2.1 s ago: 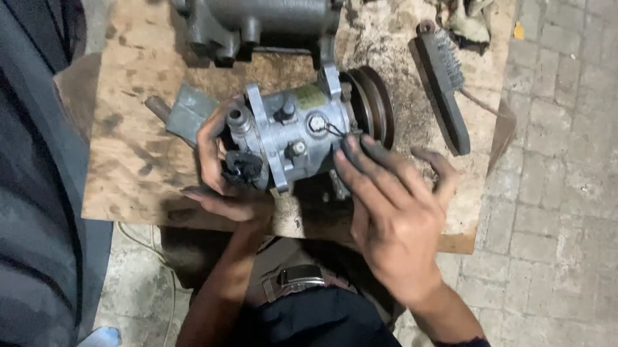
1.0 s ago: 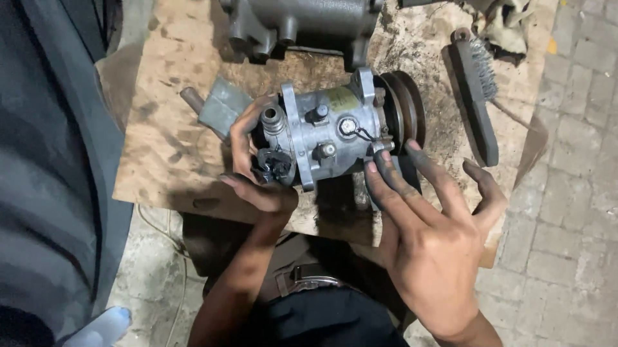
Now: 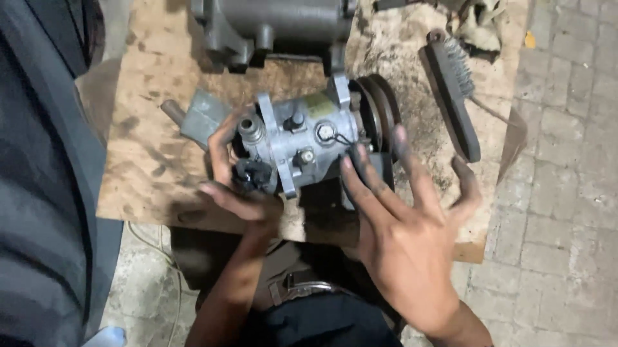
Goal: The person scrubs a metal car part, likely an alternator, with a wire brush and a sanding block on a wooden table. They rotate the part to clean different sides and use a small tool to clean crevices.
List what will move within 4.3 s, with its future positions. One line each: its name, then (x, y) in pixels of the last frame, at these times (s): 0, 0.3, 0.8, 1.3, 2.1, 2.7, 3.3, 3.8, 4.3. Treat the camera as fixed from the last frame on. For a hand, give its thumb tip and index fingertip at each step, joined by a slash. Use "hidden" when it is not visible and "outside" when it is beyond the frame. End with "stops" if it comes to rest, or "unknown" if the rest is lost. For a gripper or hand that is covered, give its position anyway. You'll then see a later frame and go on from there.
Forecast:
folded gray sandpaper piece: (367, 176) (366, 168) (301, 199) (306, 203) (302, 192) (304, 207) (301, 197) (400, 214) (368, 191)
left hand: (203, 189)/(247, 122) (203, 185)/(250, 121) (197, 191)/(244, 123) (201, 190)/(242, 125) (199, 191)/(242, 123) (206, 203)/(241, 122) (203, 201)/(237, 119) (208, 192)/(239, 120) (215, 183)/(249, 121)
right hand: (367, 195)/(341, 163) (363, 188)/(343, 151) (292, 209)/(285, 186) (309, 209)/(281, 185) (305, 191)/(274, 163) (296, 214)/(281, 187) (301, 205)/(274, 171) (395, 204)/(398, 190) (388, 204)/(358, 176)

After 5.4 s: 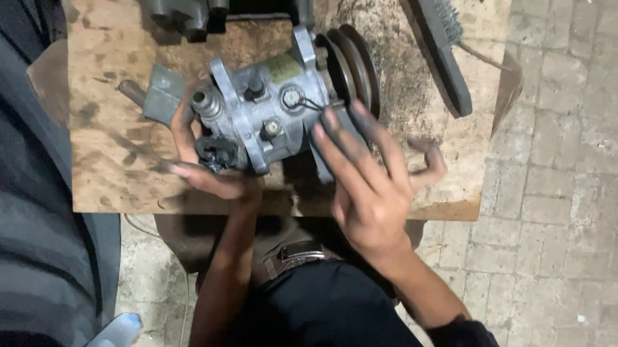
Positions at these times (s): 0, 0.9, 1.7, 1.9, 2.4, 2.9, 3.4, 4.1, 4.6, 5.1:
folded gray sandpaper piece: (333, 140) (334, 156) (325, 142) (328, 153) (331, 154) (330, 148) (330, 150) (341, 138) (281, 168) (279, 169)
left hand: (173, 170)/(198, 88) (169, 171)/(195, 89) (170, 167)/(198, 83) (174, 166)/(198, 89) (174, 162)/(198, 87) (173, 169)/(198, 87) (171, 165)/(197, 84) (183, 164)/(194, 91) stops
right hand: (338, 146)/(320, 134) (329, 164)/(320, 141) (294, 173)/(343, 128) (297, 181)/(345, 138) (292, 177)/(351, 135) (287, 176)/(348, 125) (290, 189)/(346, 133) (303, 169)/(322, 123) (285, 224)/(286, 156) (266, 183)/(266, 163)

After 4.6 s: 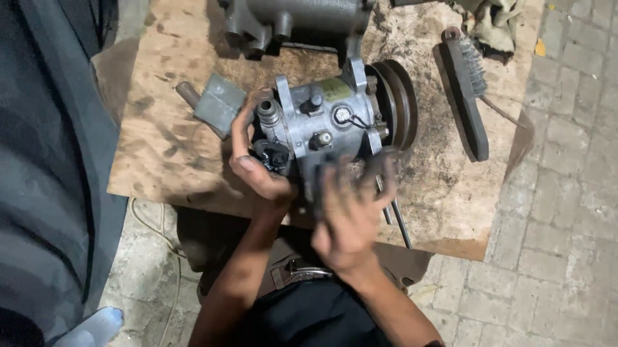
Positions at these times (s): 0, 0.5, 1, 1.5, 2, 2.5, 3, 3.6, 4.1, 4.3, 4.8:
folded gray sandpaper piece: (321, 178) (313, 181) (316, 178) (320, 181) (324, 171) (321, 178) (456, 146) (363, 82) (368, 88) (351, 58) (366, 90)
right hand: (317, 230)/(326, 169) (296, 192)/(306, 172) (284, 227)/(299, 165) (287, 229)/(301, 172) (291, 228)/(307, 171) (309, 210)/(306, 169) (460, 163)/(483, 138) (345, 130)/(354, 58) (329, 150)/(357, 76) (319, 105)/(346, 35) (330, 163)/(356, 86)

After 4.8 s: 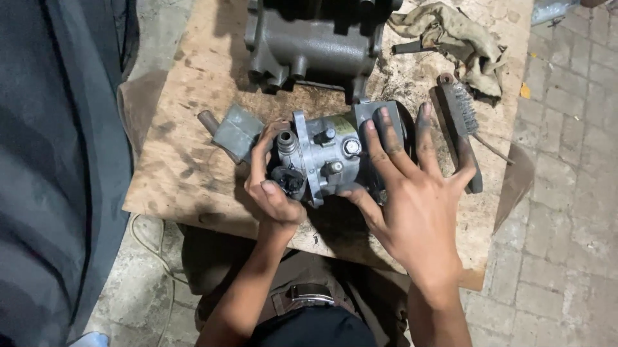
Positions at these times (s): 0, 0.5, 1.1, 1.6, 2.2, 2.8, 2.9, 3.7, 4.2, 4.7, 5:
folded gray sandpaper piece: (377, 125) (358, 96) (361, 107) (365, 117) (298, 129) (293, 123) (302, 122) (296, 119) (294, 110) (295, 99) (294, 98)
right hand: (341, 188)/(367, 122) (337, 119)/(357, 79) (350, 132)/(356, 106) (335, 135)/(352, 123) (296, 140)/(297, 124) (296, 148)/(294, 106) (291, 156)/(291, 110) (271, 161)/(291, 124) (273, 167)/(291, 136) (276, 152)/(288, 125) (280, 151)/(291, 126)

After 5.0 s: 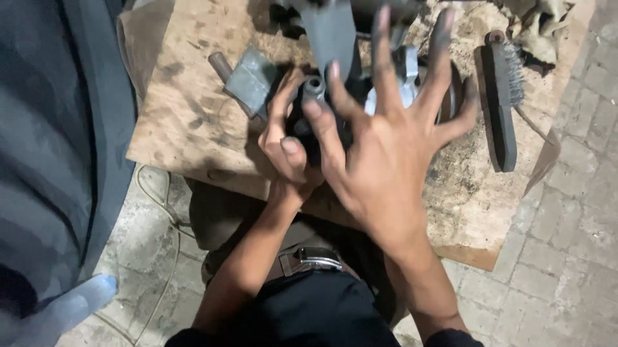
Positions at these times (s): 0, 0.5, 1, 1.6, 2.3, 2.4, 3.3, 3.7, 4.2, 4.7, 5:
folded gray sandpaper piece: (330, 37) (328, 37) (343, 41) (300, 50) (397, 188) (390, 191) (347, 172) (355, 169) (357, 164) (358, 163) (356, 169)
left hand: (287, 146)/(299, 79) (285, 144)/(296, 80) (264, 44)/(255, 39) (294, 64)/(271, 97) (305, 161)/(308, 184) (316, 165)/(315, 190) (287, 159)/(292, 198) (266, 125)/(273, 85) (264, 133)/(306, 71) (263, 132)/(300, 70) (268, 135)/(297, 69)
right hand: (309, 101)/(321, 73) (300, 100)/(322, 73) (302, 116)/(328, 78) (483, 186)/(469, 210) (386, 182)/(397, 178) (382, 189)/(395, 182) (351, 166)/(360, 179) (359, 163)/(366, 179) (350, 152)/(366, 167) (340, 151)/(370, 167) (356, 160)/(375, 176)

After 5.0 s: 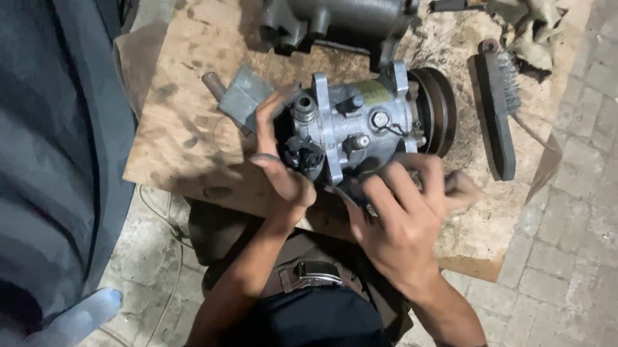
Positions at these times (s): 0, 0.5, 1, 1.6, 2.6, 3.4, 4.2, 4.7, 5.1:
folded gray sandpaper piece: (351, 191) (351, 192) (355, 186) (352, 189) (344, 187) (351, 182) (347, 186) (388, 214) (336, 206)
left hand: (260, 165)/(290, 95) (263, 161)/(294, 97) (253, 159)/(294, 98) (251, 156)/(297, 97) (256, 159)/(302, 99) (269, 141)/(306, 94) (273, 140)/(302, 95) (277, 158)/(268, 111) (338, 208)/(332, 205)
right hand: (352, 181)/(371, 198) (337, 181)/(371, 201) (345, 174)/(366, 191) (348, 179)/(369, 195) (338, 216)/(322, 186) (345, 198)/(325, 180) (332, 204)/(334, 185) (377, 248)/(382, 220) (330, 258)/(331, 239)

